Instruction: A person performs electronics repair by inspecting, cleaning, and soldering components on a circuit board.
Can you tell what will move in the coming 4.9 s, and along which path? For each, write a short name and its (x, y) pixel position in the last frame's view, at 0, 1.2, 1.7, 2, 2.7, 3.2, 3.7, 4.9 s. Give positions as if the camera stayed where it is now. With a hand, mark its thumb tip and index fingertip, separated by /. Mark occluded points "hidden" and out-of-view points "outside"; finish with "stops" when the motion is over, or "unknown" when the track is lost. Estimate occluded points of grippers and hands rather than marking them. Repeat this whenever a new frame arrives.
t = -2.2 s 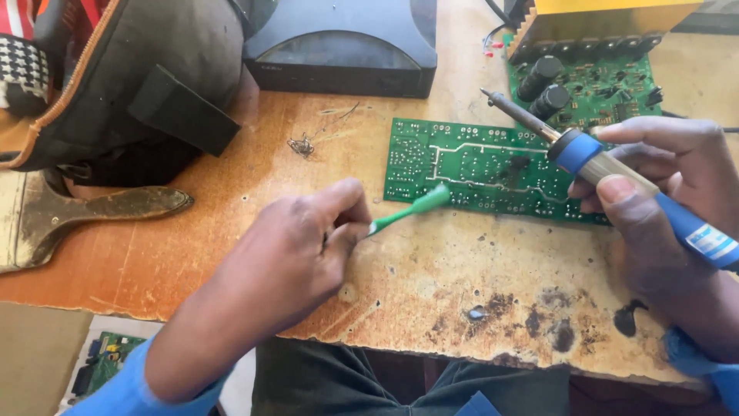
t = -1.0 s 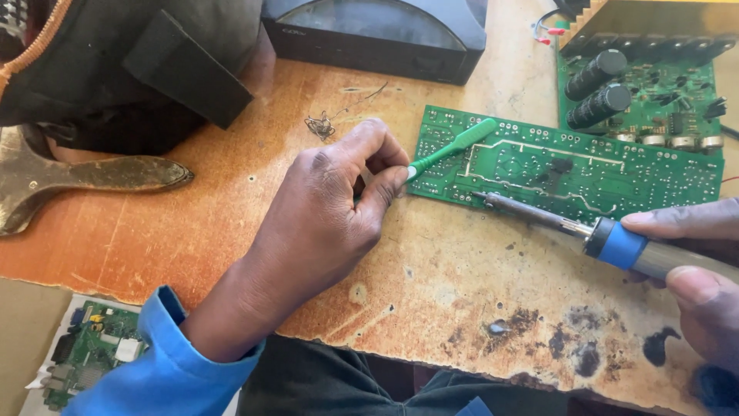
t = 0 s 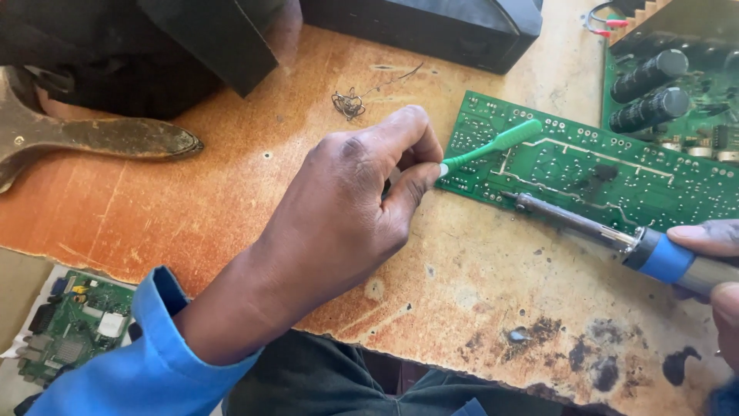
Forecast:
green toothbrush: (464, 158) (455, 208) (429, 183) (433, 184) (432, 185) (432, 232) (441, 231) (457, 165)
blue and grey soldering iron: hidden (700, 221) (678, 250) (666, 253) (644, 265) (678, 261) (685, 228) (663, 264)
left hand: (432, 174)/(425, 181) (415, 231)/(416, 239) (393, 195)/(391, 202) (398, 195)/(397, 206) (401, 197)/(396, 207) (387, 236)/(393, 245) (398, 237)/(402, 248) (427, 178)/(425, 182)

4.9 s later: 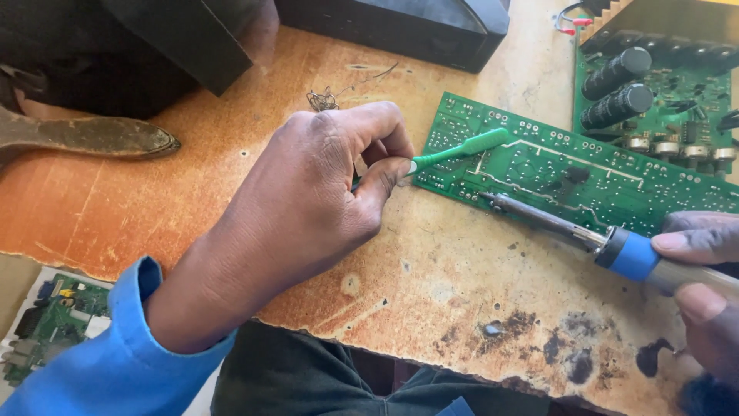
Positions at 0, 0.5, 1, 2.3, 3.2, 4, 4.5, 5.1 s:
green toothbrush: (430, 159) (438, 167) (411, 230) (390, 204) (442, 183) (437, 191) (422, 231) (431, 216)
blue and grey soldering iron: (639, 258) (630, 259) (691, 224) (651, 240) (641, 249) (636, 251) (675, 202) (682, 195)
long green circuit board: (574, 178) (573, 175) (573, 181) (569, 187) (571, 187) (572, 186) (557, 201) (567, 192)
left hand: (402, 173)/(399, 177) (405, 179)/(397, 186) (366, 240)/(370, 250) (346, 216)/(361, 223) (410, 195)/(406, 203) (405, 200)/(406, 213) (373, 240)/(377, 253) (383, 225)/(391, 234)
right hand: (686, 284)/(658, 247) (674, 285)/(658, 247) (720, 224)/(729, 206) (703, 259)/(693, 219) (684, 269)/(674, 236) (685, 280)/(669, 244) (737, 229)/outside outside

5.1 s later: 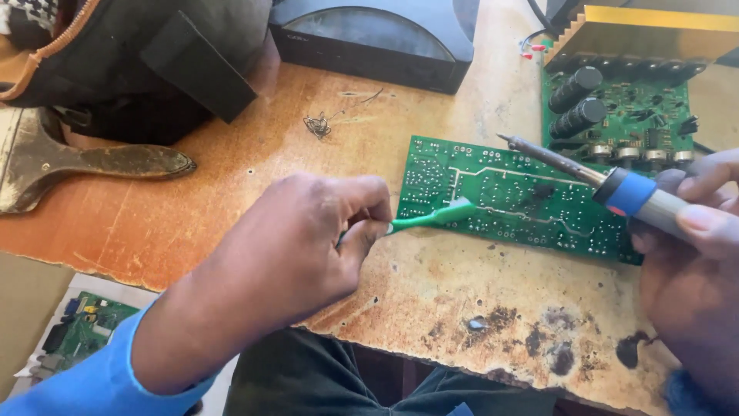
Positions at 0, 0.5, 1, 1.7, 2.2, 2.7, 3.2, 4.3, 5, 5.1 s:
green toothbrush: (406, 223) (399, 237) (418, 184) (414, 182) (416, 183) (420, 200) (390, 256) (446, 99) (448, 107) (437, 118)
blue and grey soldering iron: (635, 196) (635, 204) (632, 229) (628, 253) (615, 248) (603, 254) (677, 192) outside (709, 62) (659, 14)
long green circuit board: (536, 199) (535, 204) (528, 201) (539, 202) (535, 202) (536, 199) (529, 209) (667, 138) (616, 111) (600, 103)
left hand: (366, 233)/(372, 239) (369, 242)/(371, 248) (388, 190)/(413, 178) (386, 190)/(413, 178) (389, 193)/(412, 183) (392, 219)/(386, 220) (359, 268)/(360, 270) (422, 105)/(427, 94) (409, 110)/(418, 101) (407, 97)/(408, 85)
right hand: (685, 214)/(689, 199) (678, 225)/(670, 187) unknown

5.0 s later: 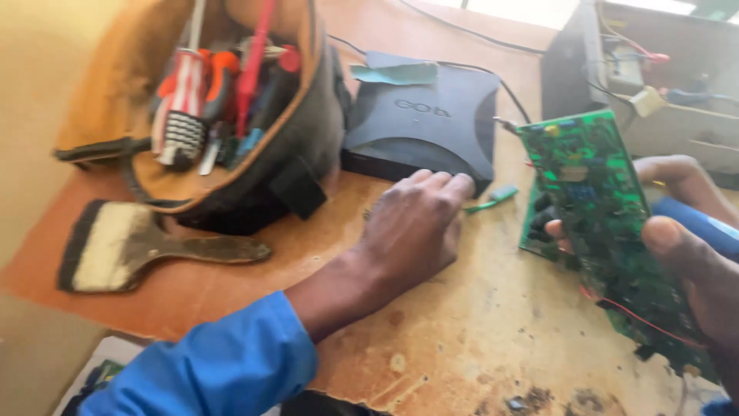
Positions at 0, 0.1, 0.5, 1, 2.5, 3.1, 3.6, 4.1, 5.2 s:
green toothbrush: (472, 209) (457, 217) stops
blue and grey soldering iron: (670, 213) (631, 177) (561, 137) (517, 130) (661, 222) (612, 255) (592, 271) (557, 286) (604, 291)
long green circuit board: (612, 237) (599, 229) (526, 195) (484, 188) (641, 262) (583, 281) (573, 301) (545, 313) (585, 321)
small clear-handled screwdriver: hidden hidden hidden hidden (594, 238) (565, 260) (520, 280) hidden hidden
left hand: (448, 217)/(455, 211) (451, 212)/(453, 204) (326, 204)/(293, 140) (277, 205)/(288, 150) (554, 257)/(577, 224) (522, 268)/(544, 258) (488, 280)/(514, 280) (438, 315)/(463, 304) (502, 325)/(529, 291)
right hand: (646, 227)/(616, 190) (619, 233)/(622, 178) (530, 231)/(561, 160) (482, 229)/(511, 156) (711, 288)/(650, 239) (638, 317)/(591, 275) (593, 359)/(567, 291) (532, 372)/(532, 301) (602, 382)/(600, 312)

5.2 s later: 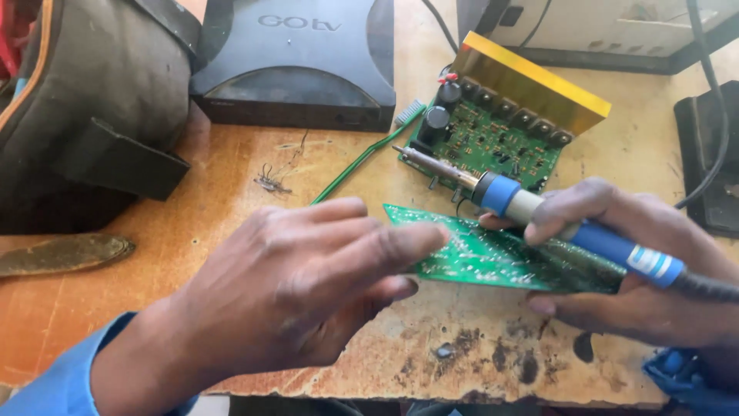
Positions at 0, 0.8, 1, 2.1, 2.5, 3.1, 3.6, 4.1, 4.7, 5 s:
blue and grey soldering iron: (533, 211) (531, 197) (535, 200) hidden hidden (597, 234) (601, 194) (625, 225) (529, 313) (550, 285)
long green circuit board: (508, 254) (497, 247) (498, 248) (474, 260) (483, 256) (499, 264) (485, 230) (495, 216) (452, 264) (458, 264)
small clear-handled screwdriver: hidden (390, 280) (394, 279) hidden hidden hidden (341, 250) (318, 222) (244, 269) (244, 269)
left hand: (407, 281)/(432, 235) (409, 281)/(420, 224) (410, 281)/(427, 224) (354, 283)/(384, 259) (354, 289)/(379, 261) (367, 268)/(370, 257) (368, 257)/(367, 181) (336, 227)/(324, 204) (382, 260)/(382, 263) (382, 254)/(382, 256)
right hand: (536, 315)/(530, 237) (563, 292)/(545, 215) (564, 302)/(548, 221) unknown

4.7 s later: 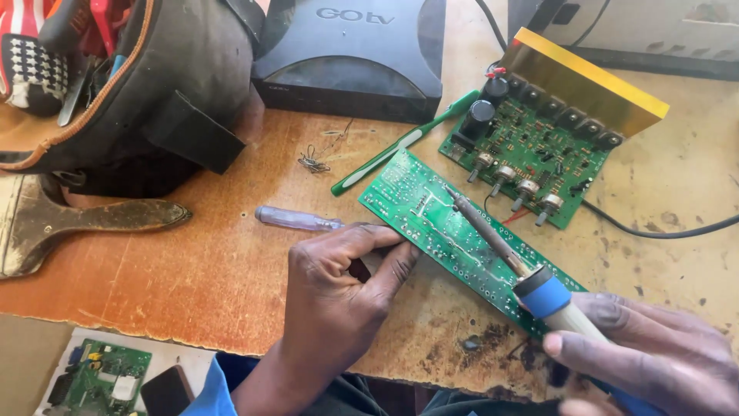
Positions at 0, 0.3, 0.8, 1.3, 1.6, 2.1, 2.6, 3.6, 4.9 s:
blue and grey soldering iron: (561, 314) (585, 288) (577, 292) (576, 280) (574, 276) (568, 284) (566, 287) (586, 256) (582, 250)
left hand: (416, 248)/(415, 251) (416, 242)/(416, 245) (421, 229)/(420, 234) (426, 231)/(426, 246) (425, 228)/(430, 242) (421, 219)/(426, 215) (422, 218)/(428, 225) (422, 228)/(423, 240) (425, 269)/(417, 268)
right hand: (555, 398)/(551, 334) (635, 340)/(579, 249) (629, 318)/(564, 263) (631, 301)/(560, 249) (629, 298)/(556, 248) (603, 323)/(558, 258) (605, 330)/(558, 262) (634, 307)/(587, 264) (505, 341)/(566, 271)

